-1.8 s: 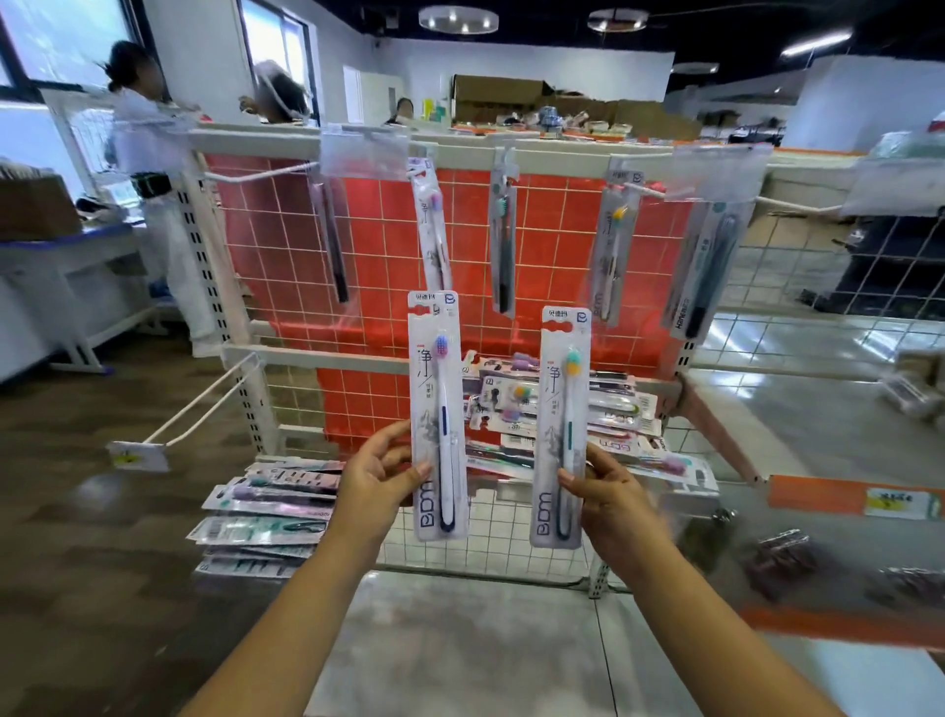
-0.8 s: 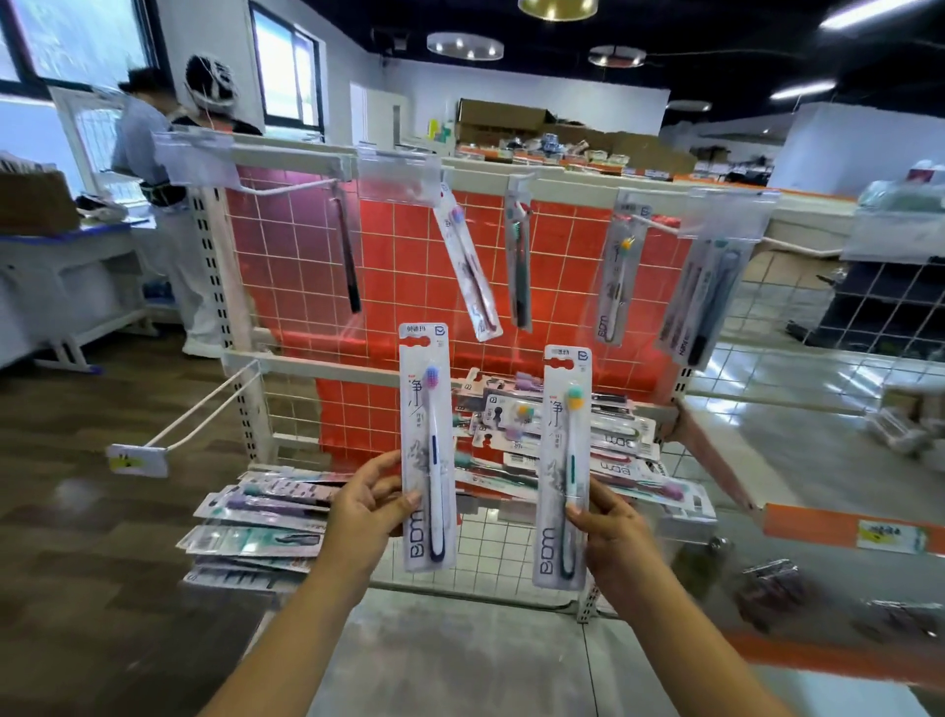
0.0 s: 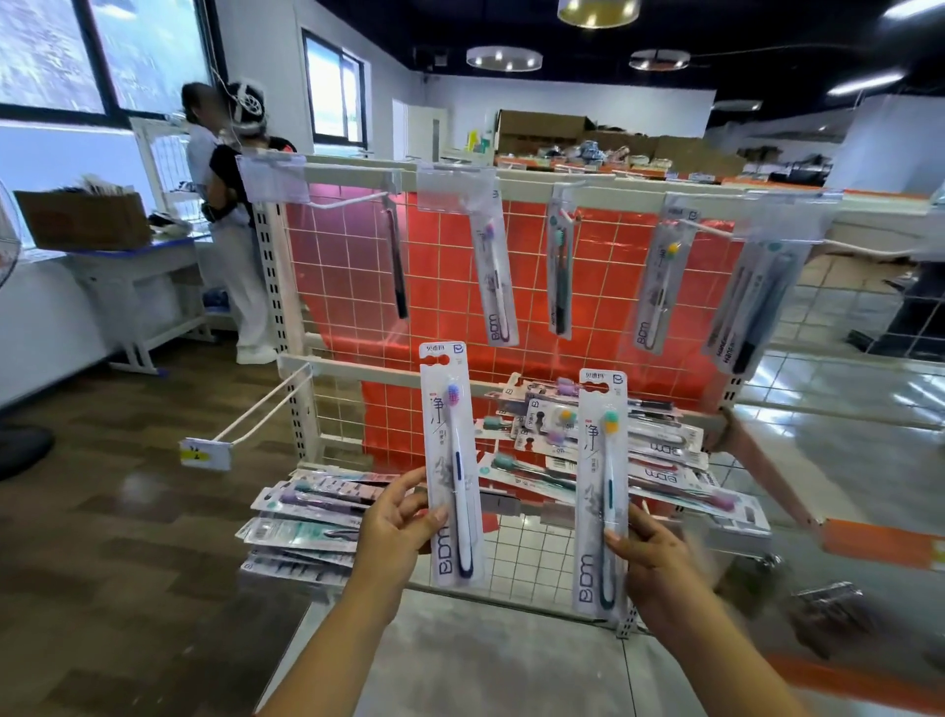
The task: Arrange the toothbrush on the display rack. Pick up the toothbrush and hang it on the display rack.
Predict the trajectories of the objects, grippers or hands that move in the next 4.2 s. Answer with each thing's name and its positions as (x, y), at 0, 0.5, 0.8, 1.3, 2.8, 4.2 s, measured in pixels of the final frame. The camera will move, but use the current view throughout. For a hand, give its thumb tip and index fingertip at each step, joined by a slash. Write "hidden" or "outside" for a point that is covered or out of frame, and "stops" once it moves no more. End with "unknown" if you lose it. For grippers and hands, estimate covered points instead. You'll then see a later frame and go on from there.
BOM toothbrush pack, purple bristles and navy trim: (450, 464) (499, 471) (574, 488) (704, 647) (600, 712) (630, 622)
BOM toothbrush pack, green-orange bristles and teal trim: (601, 494) (652, 501) (728, 528) (915, 668) (652, 693) (677, 621)
left hand: (447, 508)/(438, 471) (472, 504)/(463, 468) (518, 521)/(510, 478) (581, 638)/(570, 589) (570, 675)/(569, 659) (608, 584)/(615, 576)
right hand: (598, 544)/(594, 507) (635, 544)/(629, 506) (691, 567)/(683, 523) (831, 700)/(799, 634) (647, 679)/(646, 652) (681, 604)/(689, 568)

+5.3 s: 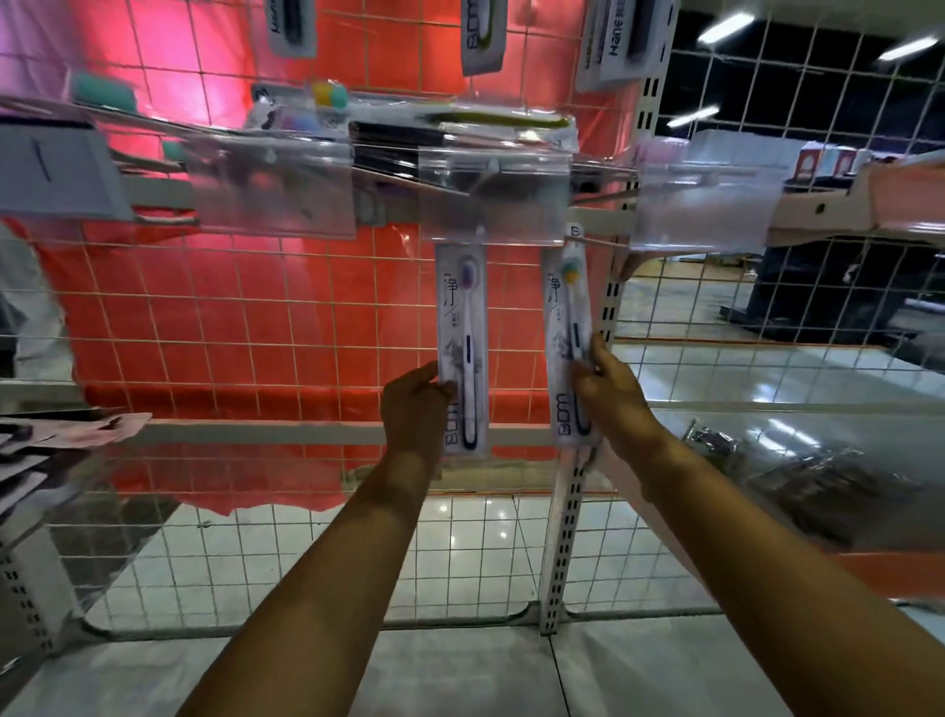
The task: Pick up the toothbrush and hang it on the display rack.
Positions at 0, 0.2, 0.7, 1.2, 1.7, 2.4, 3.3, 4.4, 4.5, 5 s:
BOM toothbrush pack, purple bristles and navy trim: (464, 340) (457, 332) (456, 329) (451, 324) (451, 324) (451, 324) hidden hidden hidden hidden
BOM toothbrush pack, green-orange bristles and teal trim: (570, 334) (568, 325) (552, 324) (543, 324) (543, 324) (543, 324) hidden hidden hidden hidden
BOM toothbrush pack, yellow bristles and gold trim: (421, 121) (421, 121) (421, 121) (421, 121) (421, 121) (421, 121) (421, 121) (421, 121) (421, 121) (401, 121)
left hand: (447, 393)/(447, 363) (440, 379)/(439, 358) (446, 391)/(455, 408) (428, 436)/(439, 442) (398, 499)/(400, 486) (407, 334)/(413, 341) outside (208, 22)/(243, 69) (213, 21)/(245, 68) (223, 42)/(257, 92)
right hand: (572, 358)/(570, 333) (568, 344)/(577, 318) (561, 353)/(558, 330) (536, 441)/(537, 442) (502, 514)/(487, 492) (505, 327)/(476, 330) outside (417, 127)/(449, 105) (419, 119)/(448, 91) (423, 124)/(445, 111)

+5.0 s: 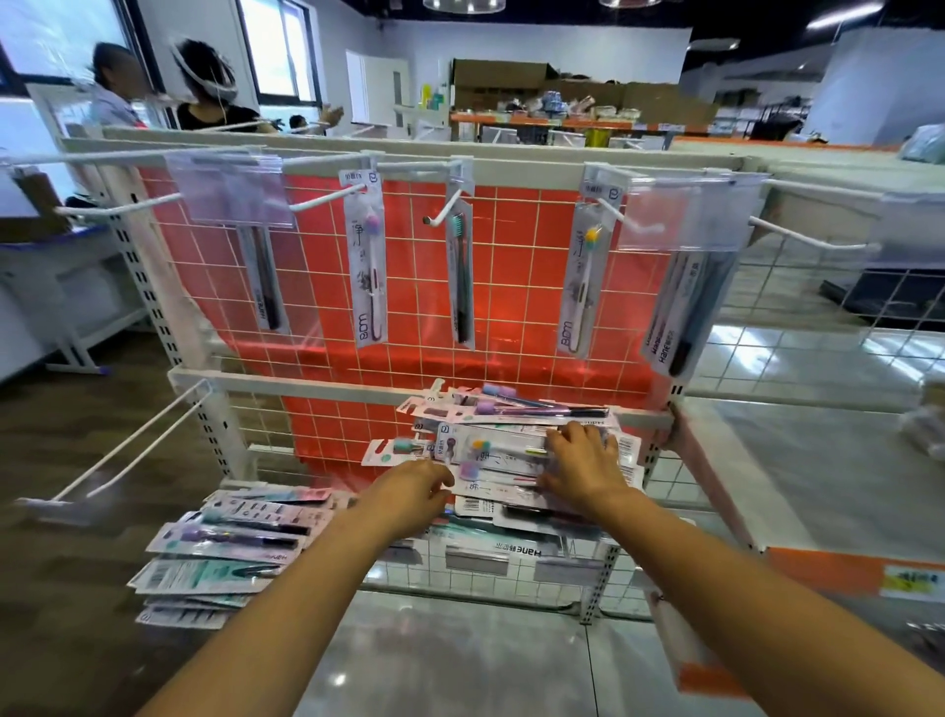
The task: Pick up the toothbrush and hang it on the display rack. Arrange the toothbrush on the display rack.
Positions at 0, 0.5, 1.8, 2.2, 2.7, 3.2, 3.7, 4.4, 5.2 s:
BOM toothbrush pack, yellow bristles and gold trim: (520, 449) (519, 448) (486, 402) (406, 417) (396, 445) (401, 455) (397, 438) (440, 429) (469, 430)
BOM toothbrush pack, purple bristles and red trim: (509, 486) (509, 486) (509, 486) (509, 486) (494, 475) (493, 477) (488, 447) (558, 442) (566, 439)
left hand: (450, 482)/(455, 470) (455, 479)/(462, 470) (510, 477)/(497, 427) (433, 490)/(424, 456) (423, 510)/(414, 482) (428, 517)/(422, 487) (430, 505)/(421, 472) (471, 497)/(461, 464) (499, 500)/(490, 462)
right hand: (534, 477)/(544, 438) (553, 455)/(536, 438) (487, 428)/(482, 414) (521, 466)/(515, 454) (517, 490)/(518, 469) (517, 471)/(512, 458) (516, 458)/(518, 450) (556, 426)/(562, 400) (566, 457)/(575, 402)

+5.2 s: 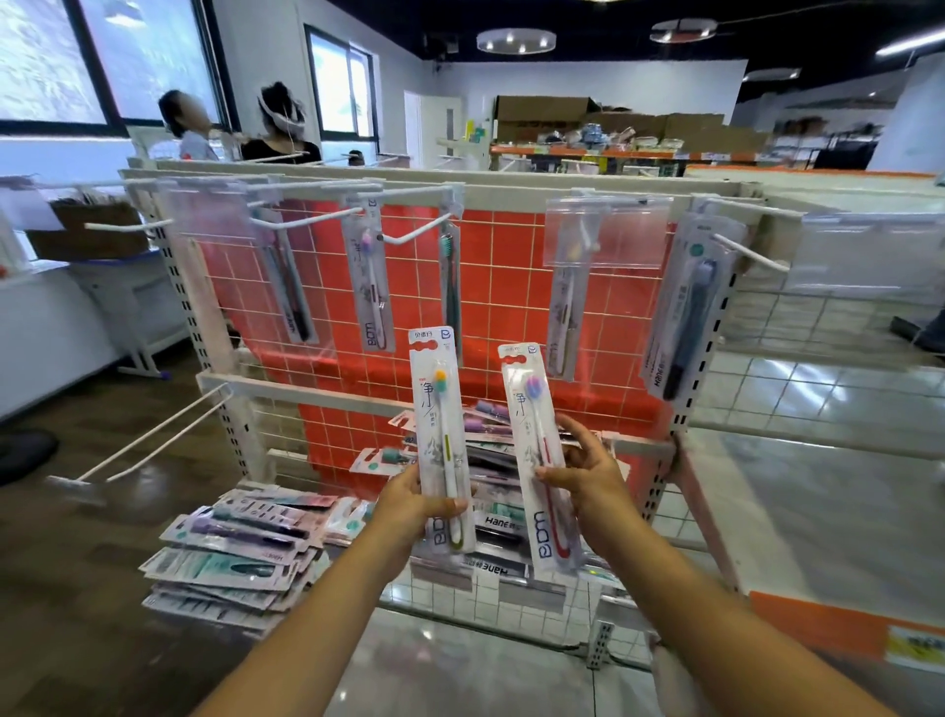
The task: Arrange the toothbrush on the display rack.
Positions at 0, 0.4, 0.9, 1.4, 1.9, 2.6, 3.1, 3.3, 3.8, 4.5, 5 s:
BOM toothbrush pack, yellow bristles and gold trim: (442, 441) (394, 443) (317, 446) (304, 440) (290, 430) (283, 413) (307, 424) (330, 434) (418, 440) (630, 372) (604, 335)
BOM toothbrush pack, purple bristles and red trim: (539, 457) (483, 452) (393, 437) (371, 338) (367, 322) (407, 300) (381, 291) stops
left hand: (463, 511)/(458, 473) (395, 512)/(395, 475) (278, 513)/(286, 481) (242, 511)/(260, 475) (228, 499)/(242, 468) (222, 478)/(230, 448) (245, 489)/(258, 457) (268, 502)/(280, 469) (362, 517)/(378, 469) (432, 485)/(445, 464) (449, 489)/(459, 467)
right hand: (531, 474)/(547, 419) (461, 472)/(483, 413) (343, 456)/(374, 401) (290, 374)/(333, 316) (286, 349)/(328, 297) (337, 317)/(369, 258) (331, 385)/(354, 349) (294, 402)/(312, 400) (354, 441)/(376, 412) (584, 370)/(613, 340) (574, 327)/(599, 300)

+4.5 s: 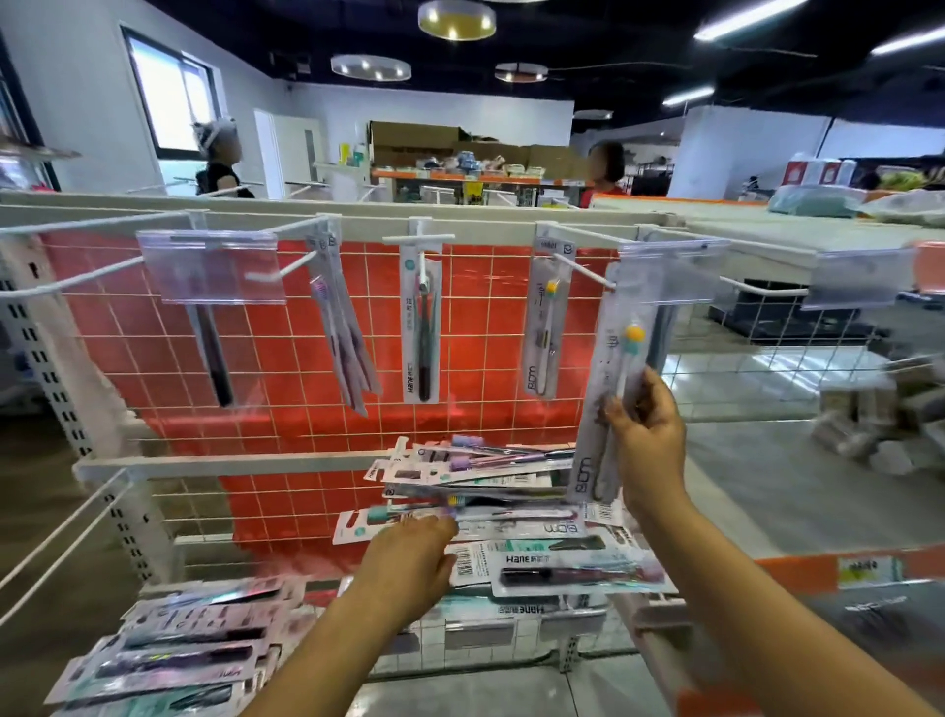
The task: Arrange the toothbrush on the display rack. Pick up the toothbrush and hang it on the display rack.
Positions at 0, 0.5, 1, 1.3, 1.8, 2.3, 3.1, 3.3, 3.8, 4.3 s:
BOM toothbrush pack, yellow bristles and gold trim: (611, 387) (568, 354) (547, 338) (545, 325) stops
left hand: (458, 539)/(460, 513) (472, 538)/(471, 512) (493, 550)/(485, 527) (485, 544)/(479, 521) (496, 651)/(495, 610) outside/(496, 708) (489, 705)/(485, 668) (490, 685)/(486, 648) (448, 694)/(445, 659) outside/(425, 714)
right hand: (606, 395)/(620, 363) (568, 354)/(580, 325) (554, 343)/(564, 323) (556, 401)/(559, 371) (520, 613)/(503, 604) outside (508, 701)/(495, 682) (505, 683)/(493, 662) (479, 687)/(464, 663) outside/(432, 704)

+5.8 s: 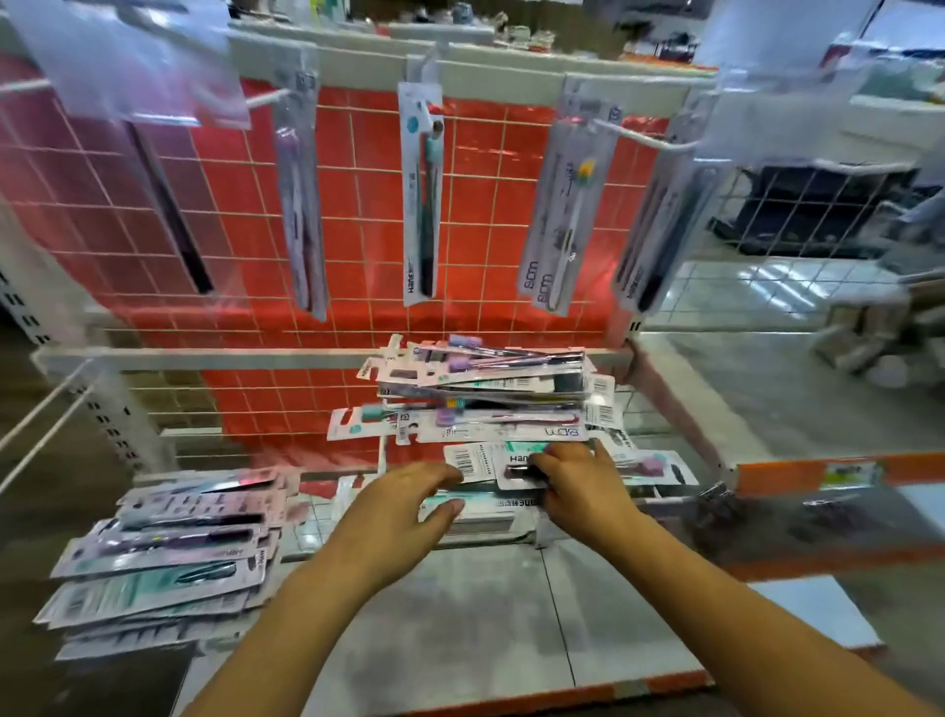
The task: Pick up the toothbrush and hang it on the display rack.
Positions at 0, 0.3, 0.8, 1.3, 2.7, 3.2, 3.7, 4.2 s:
Hane toothbrush pack, pink head and black handle: (591, 469) (596, 479) (568, 440) (480, 407) (378, 406) (386, 407) (408, 393) (395, 381)
toothbrush pack with purple capped head: (509, 352) (509, 352) (509, 352) (509, 352) (506, 356) (504, 353) (522, 322) (555, 340)
left hand: (463, 490)/(469, 456) (486, 469)/(488, 448) (557, 487)/(540, 435) (490, 505)/(471, 441) (415, 472)/(377, 430) (416, 472)/(392, 430) (439, 466)/(410, 414) (425, 454)/(406, 408)
right hand: (541, 481)/(528, 450) (556, 507)/(540, 472) (542, 469)/(526, 453) (547, 406)/(535, 374) (499, 381)/(494, 381) (529, 379)/(491, 349) (534, 337)/(514, 305) (542, 410)/(559, 301)

